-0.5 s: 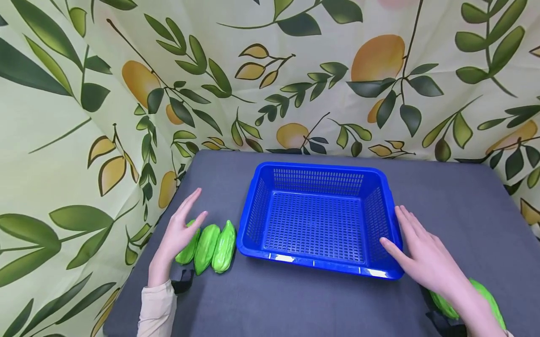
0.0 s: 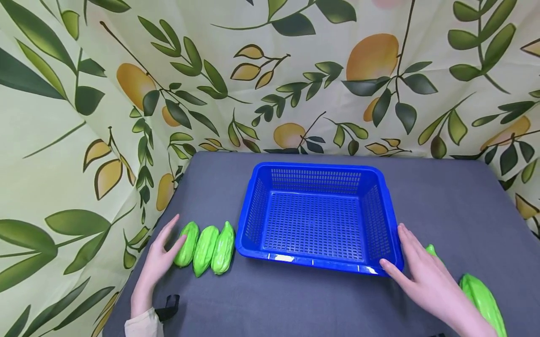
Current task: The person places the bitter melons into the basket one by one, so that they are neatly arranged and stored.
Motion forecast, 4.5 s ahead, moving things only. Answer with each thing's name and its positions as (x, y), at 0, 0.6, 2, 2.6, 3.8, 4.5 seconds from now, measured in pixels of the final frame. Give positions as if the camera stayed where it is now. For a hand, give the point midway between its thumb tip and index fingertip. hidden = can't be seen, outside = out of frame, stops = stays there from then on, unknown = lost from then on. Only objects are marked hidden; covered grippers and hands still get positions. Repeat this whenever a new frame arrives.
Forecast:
small green bitter melon: (186, 244) (186, 244) (184, 242) (180, 222) (214, 192) (244, 178)
left hand: (183, 227) (179, 236) (183, 237) (180, 218) (213, 188) (243, 174)
right hand: (395, 243) (392, 253) stops

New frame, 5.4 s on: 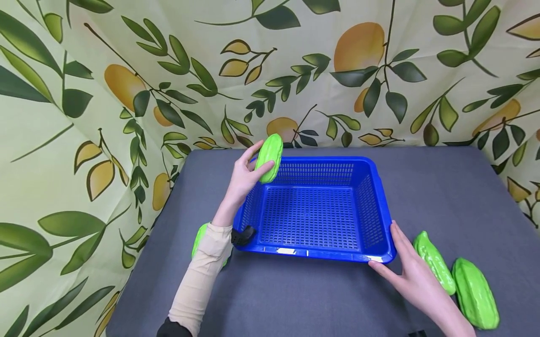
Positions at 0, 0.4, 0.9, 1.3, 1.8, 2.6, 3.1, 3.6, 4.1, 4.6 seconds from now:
small green bitter melon: (269, 158) (278, 162) (284, 164) (285, 172) (283, 181) (281, 191) (274, 196) (272, 202) stops
left hand: (271, 152) (280, 155) (287, 156) (287, 163) (286, 173) (285, 184) (279, 189) (273, 198) (275, 189) (281, 167)

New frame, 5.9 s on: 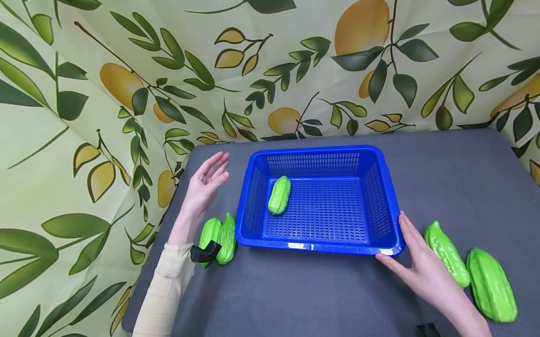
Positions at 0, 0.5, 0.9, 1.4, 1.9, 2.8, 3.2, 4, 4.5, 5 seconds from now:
pointed green bitter melon: (209, 239) (209, 239) (209, 239) (209, 239) (209, 239) (209, 239) (209, 239) (205, 236) (204, 234) (203, 223)
left hand: (227, 164) (216, 172) (213, 179) (199, 196) (198, 210) (203, 227) (206, 228) (209, 231) (207, 229) (205, 218)

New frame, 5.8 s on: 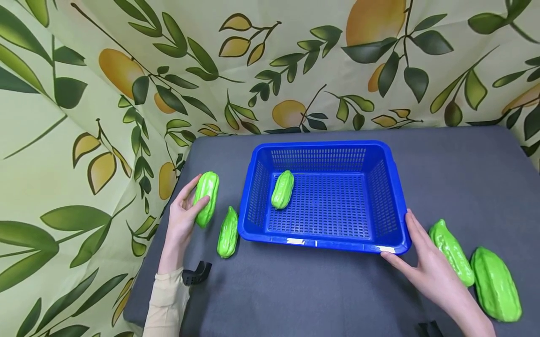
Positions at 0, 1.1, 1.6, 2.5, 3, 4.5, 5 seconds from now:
pointed green bitter melon: (206, 198) (232, 176) (246, 167) (260, 160) (268, 158) (294, 147) (304, 147)
left hand: (206, 187) (232, 164) (247, 155) (263, 146) (270, 144) (298, 132) (308, 132)

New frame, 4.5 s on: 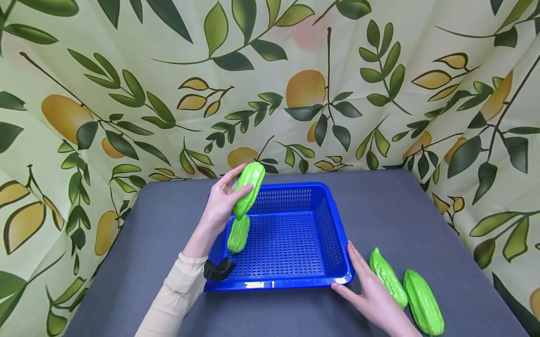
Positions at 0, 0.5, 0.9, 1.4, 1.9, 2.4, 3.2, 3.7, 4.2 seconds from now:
pointed green bitter melon: (248, 189) (257, 188) (264, 191) (270, 195) (270, 203) (271, 210) (271, 218) (268, 222) (266, 227)
left hand: (252, 176) (260, 175) (268, 178) (274, 183) (274, 192) (276, 197) (277, 205) (276, 211) (273, 216)

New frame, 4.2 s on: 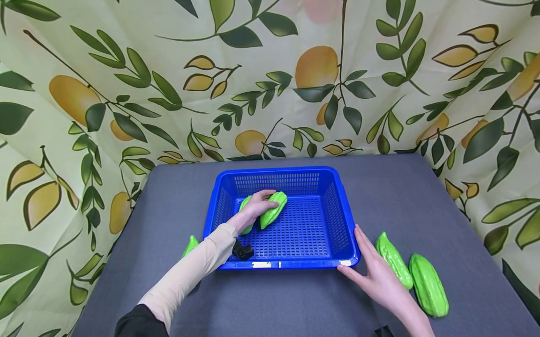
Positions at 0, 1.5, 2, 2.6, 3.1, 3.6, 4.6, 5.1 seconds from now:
left hand: (280, 199) (272, 193) (277, 171) (265, 170) (249, 171) (233, 175) (198, 195) (180, 209)

